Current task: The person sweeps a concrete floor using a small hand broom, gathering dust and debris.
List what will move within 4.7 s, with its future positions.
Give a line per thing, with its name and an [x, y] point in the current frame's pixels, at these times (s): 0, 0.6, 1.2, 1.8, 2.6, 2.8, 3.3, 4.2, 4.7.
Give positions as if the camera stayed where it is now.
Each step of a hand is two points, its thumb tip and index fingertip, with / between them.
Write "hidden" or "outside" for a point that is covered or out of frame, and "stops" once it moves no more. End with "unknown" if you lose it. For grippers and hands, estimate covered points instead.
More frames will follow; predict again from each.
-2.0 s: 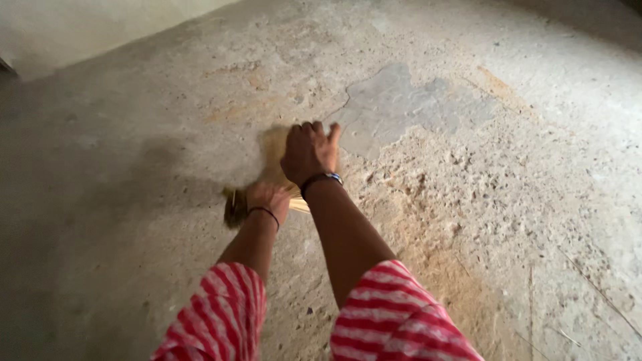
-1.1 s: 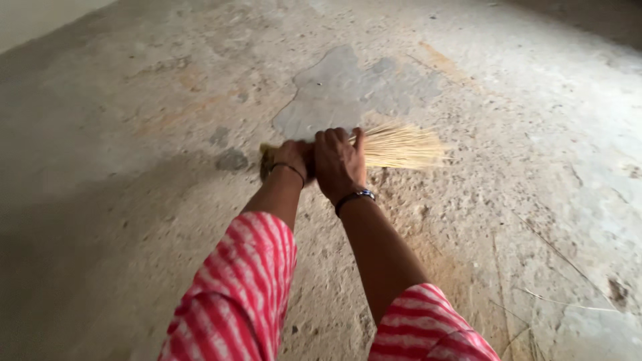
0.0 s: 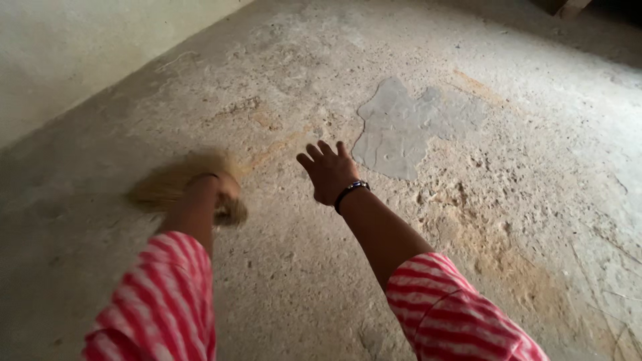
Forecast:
straw hand broom: [183, 180] [302, 125] [146, 152] [333, 139] [313, 125] [200, 113] [343, 141] [275, 125] [263, 151]
left hand: [235, 172]/[219, 155] [300, 170]/[290, 154] [165, 184]/[142, 179] [265, 172]/[269, 172] [247, 153]/[252, 147] [195, 153]/[188, 144] [291, 166]/[294, 158] [254, 150]/[253, 134] [253, 180]/[266, 165]
right hand: [319, 183]/[299, 154] [332, 163]/[316, 132] [293, 162]/[285, 151] [255, 136]/[249, 122] [263, 136]/[263, 117] [266, 136]/[262, 116] [263, 127]/[263, 116] [300, 142]/[292, 127] [305, 158]/[293, 138]

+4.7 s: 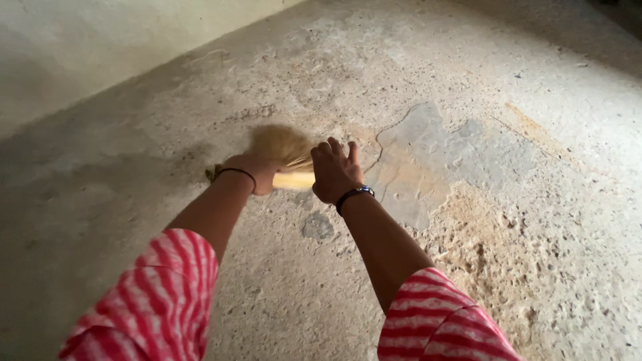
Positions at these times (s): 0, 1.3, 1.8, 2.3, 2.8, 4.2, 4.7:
straw hand broom: [282, 160] [297, 115] [379, 111] [423, 79] [325, 68] [295, 163] [266, 154]
left hand: [265, 190]/[283, 175] [312, 150]/[311, 155] [397, 143]/[390, 153] [402, 139]/[394, 132] [333, 130]/[332, 133] [210, 113]/[171, 100] [220, 114]/[196, 99]
right hand: [324, 178]/[316, 153] [293, 157]/[291, 172] [354, 164]/[352, 167] [362, 133]/[363, 131] [296, 125]/[302, 126] [275, 188]/[275, 196] [258, 168]/[254, 175]

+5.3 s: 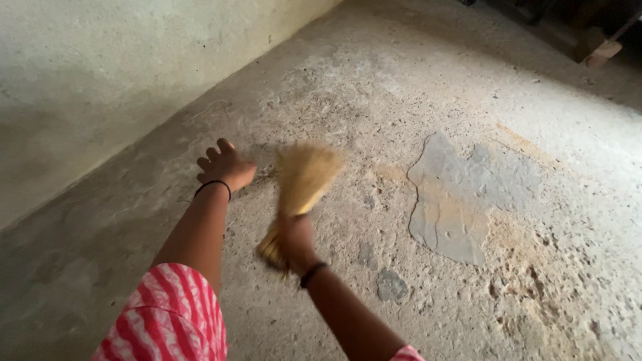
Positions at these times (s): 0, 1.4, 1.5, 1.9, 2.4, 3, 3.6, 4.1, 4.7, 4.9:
straw hand broom: [296, 199] [409, 221] [396, 213] [366, 197] [350, 182] [222, 145] [339, 187] [241, 187] [311, 135] [319, 136]
left hand: [251, 171]/[228, 148] [247, 192]/[254, 171] [244, 190]/[247, 173] [241, 191]/[242, 183] [251, 192]/[245, 197] [201, 168]/[196, 154] [312, 211]/[321, 198] [277, 214]/[268, 208] [332, 163]/[322, 163] [339, 159]/[334, 160]
right hand: [283, 207]/[285, 211] [374, 227]/[369, 229] [364, 225]/[366, 229] [336, 218]/[337, 227] [337, 195]/[330, 200] [276, 161]/[286, 160] [319, 176]/[321, 176] [337, 192]/[342, 192] [319, 182]/[310, 183] [327, 197]/[312, 193]

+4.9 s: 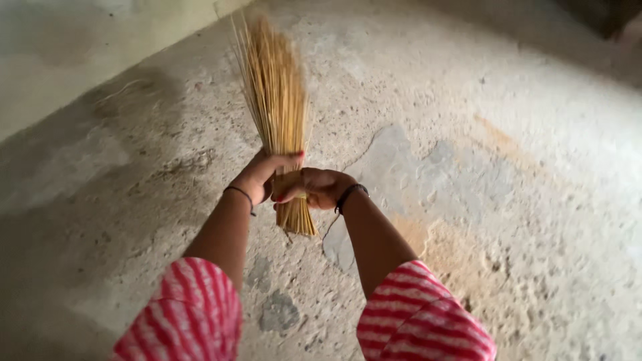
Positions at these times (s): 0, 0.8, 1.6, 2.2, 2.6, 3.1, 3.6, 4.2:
straw hand broom: [281, 130] [285, 128] [330, 168] [366, 198] [374, 252] [426, 309] [435, 292] [466, 276]
left hand: [301, 160]/[300, 157] [307, 195]/[294, 183] [328, 195]/[323, 208] [360, 229]/[361, 235] [360, 226]/[347, 215] [430, 269]/[426, 258] [424, 273]/[423, 266] [403, 263]/[403, 257]
right hand: [286, 201]/[272, 195] [323, 216]/[330, 195] [359, 148]/[356, 147] [364, 228]/[346, 236] [383, 294]/[383, 295] [428, 348]/[429, 346] [443, 331]/[442, 334] [448, 301]/[442, 307]

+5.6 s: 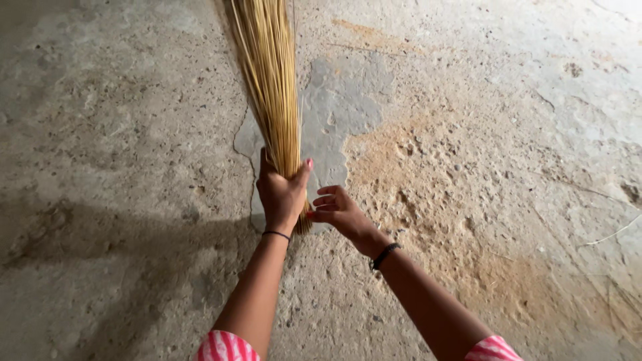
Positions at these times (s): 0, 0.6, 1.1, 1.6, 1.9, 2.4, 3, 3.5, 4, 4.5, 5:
straw hand broom: [278, 115] [281, 171] [291, 160] [241, 159] [297, 169] [186, 168] outside [65, 118] outside outside [122, 91]
left hand: [305, 164]/[292, 160] [298, 196]/[298, 197] [310, 171]/[317, 181] [287, 188]/[274, 193] [300, 188]/[302, 199] [229, 194]/[223, 194] [34, 212]/outside [82, 185]/[59, 171] outside outside [87, 162]/[87, 149]
right hand: [309, 216]/[318, 194] [333, 191]/[327, 207] [322, 230]/[319, 190] [305, 211]/[303, 205] [308, 187]/[303, 195] [217, 188]/[222, 175] [109, 165]/[112, 152] [75, 181]/[61, 145] [16, 189]/[36, 175] [13, 182]/[31, 177] [34, 109]/[49, 97]

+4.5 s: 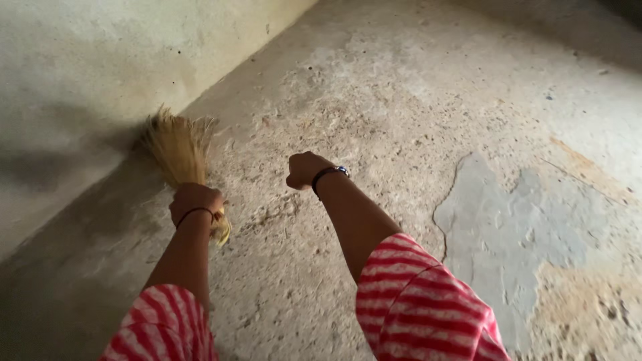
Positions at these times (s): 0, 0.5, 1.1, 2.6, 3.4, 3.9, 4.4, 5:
straw hand broom: [189, 172] [398, 158] [358, 190] [364, 174] [421, 173] [293, 172] [380, 143] [463, 189]
left hand: [214, 197]/[209, 208] [348, 191]/[349, 181] [345, 208]/[352, 189] [366, 188]/[354, 191] [370, 199]/[361, 187] [306, 203]/[300, 204] [326, 180]/[317, 157] [396, 204]/[403, 186]
right hand: [301, 180]/[305, 181] [340, 144]/[349, 140] [352, 156]/[358, 132] [348, 143]/[351, 120] [352, 161]/[358, 150] [378, 169]/[380, 148] [356, 157]/[361, 133] [404, 164]/[409, 138]

